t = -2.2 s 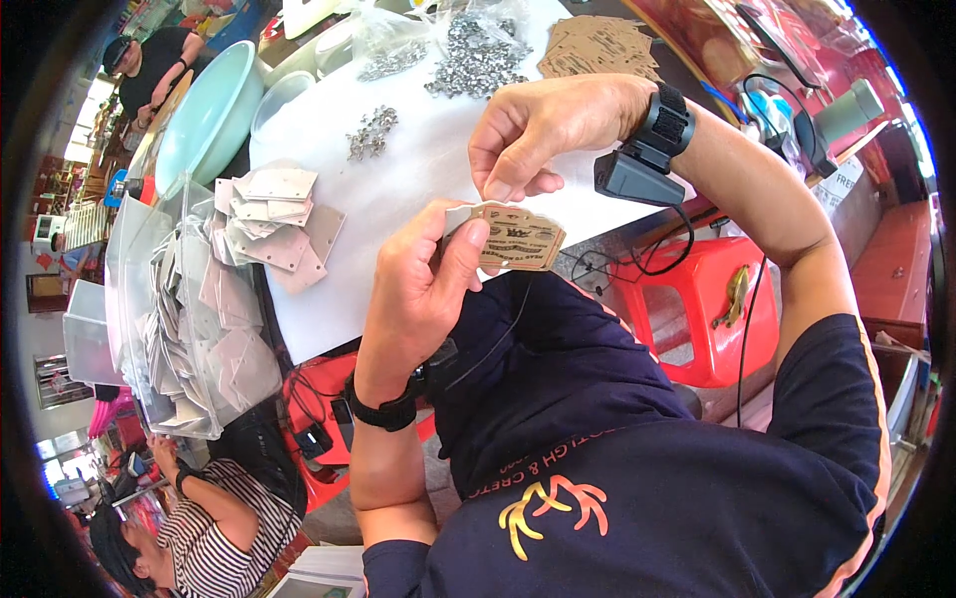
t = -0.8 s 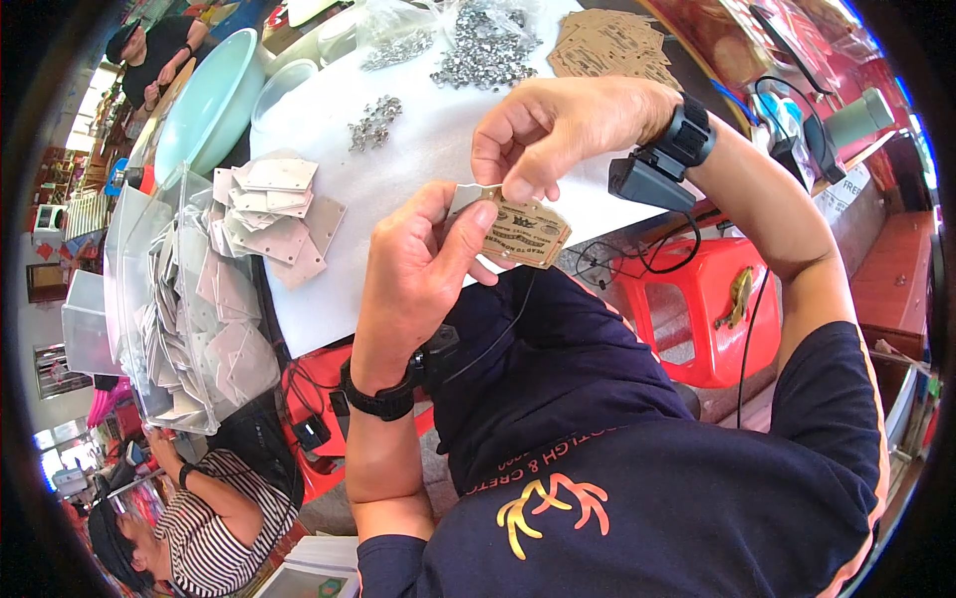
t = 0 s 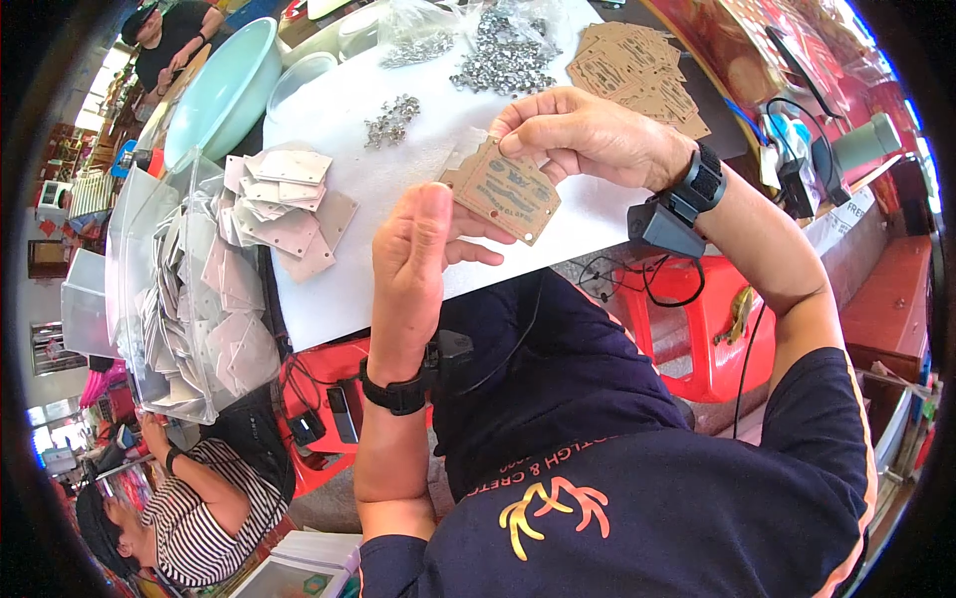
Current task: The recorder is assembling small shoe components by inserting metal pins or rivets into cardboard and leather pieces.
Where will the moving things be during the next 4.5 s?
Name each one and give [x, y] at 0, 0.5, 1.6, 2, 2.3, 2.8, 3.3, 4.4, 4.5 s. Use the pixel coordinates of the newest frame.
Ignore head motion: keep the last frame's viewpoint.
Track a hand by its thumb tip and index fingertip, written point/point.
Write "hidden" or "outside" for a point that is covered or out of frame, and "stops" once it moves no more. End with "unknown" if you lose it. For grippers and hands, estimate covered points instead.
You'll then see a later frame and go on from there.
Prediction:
brown printed tag with grey backing piece: [502, 190] [496, 206] [480, 233] [481, 234] [476, 228] [471, 216] [466, 211] stops
left hand: [445, 187]/[477, 191] [462, 190]/[459, 172] [454, 204]/[466, 203] [457, 206]/[469, 203] [452, 200]/[463, 196] [446, 195]/[450, 188] [448, 199]/[448, 191] stops
right hand: [504, 145]/[494, 151] [496, 170]/[486, 173] [531, 101]/[532, 96] [534, 104]/[538, 100] [524, 122]/[529, 117] [471, 188]/[480, 176] [475, 183]/[476, 176] [466, 185]/[471, 185] [465, 189]/[469, 186]

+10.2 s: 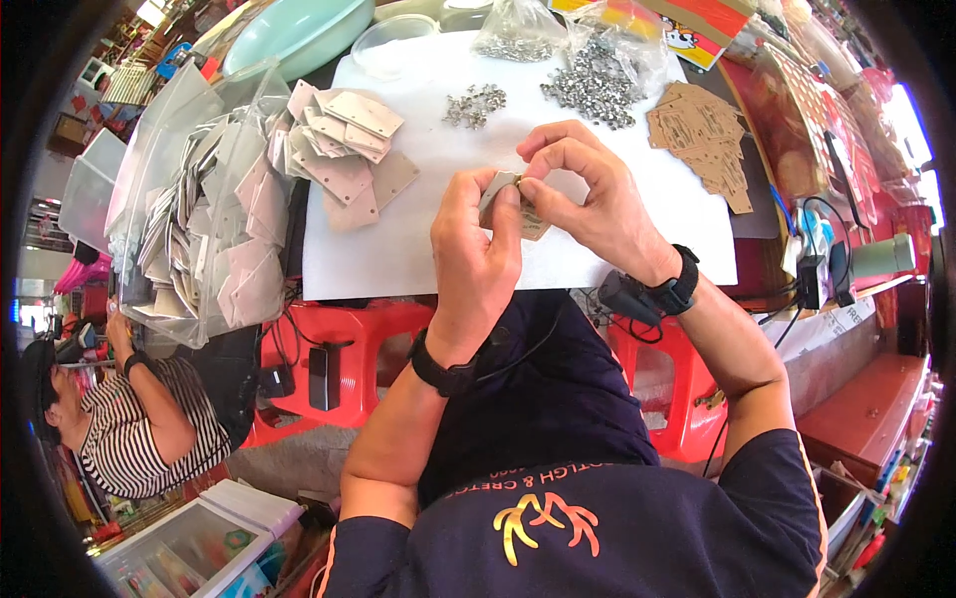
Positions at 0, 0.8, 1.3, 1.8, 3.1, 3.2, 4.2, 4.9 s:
brown printed tag with grey backing piece: [521, 209] [519, 212] [524, 216] [526, 212] [524, 212] [524, 212] [530, 204] [542, 200]
left hand: [509, 193]/[504, 183] [505, 193]/[503, 185] [511, 195]/[508, 191] [508, 187]/[509, 184] [510, 192]/[508, 184] [510, 192]/[508, 183] [514, 181]/[513, 176] [525, 171]/[519, 166]
right hand: [531, 194]/[536, 181] [523, 189]/[523, 183] [526, 186]/[527, 182] [528, 194]/[532, 188] [525, 193]/[528, 182] [525, 193]/[527, 183] [531, 185]/[530, 177] [545, 169]/[540, 162]

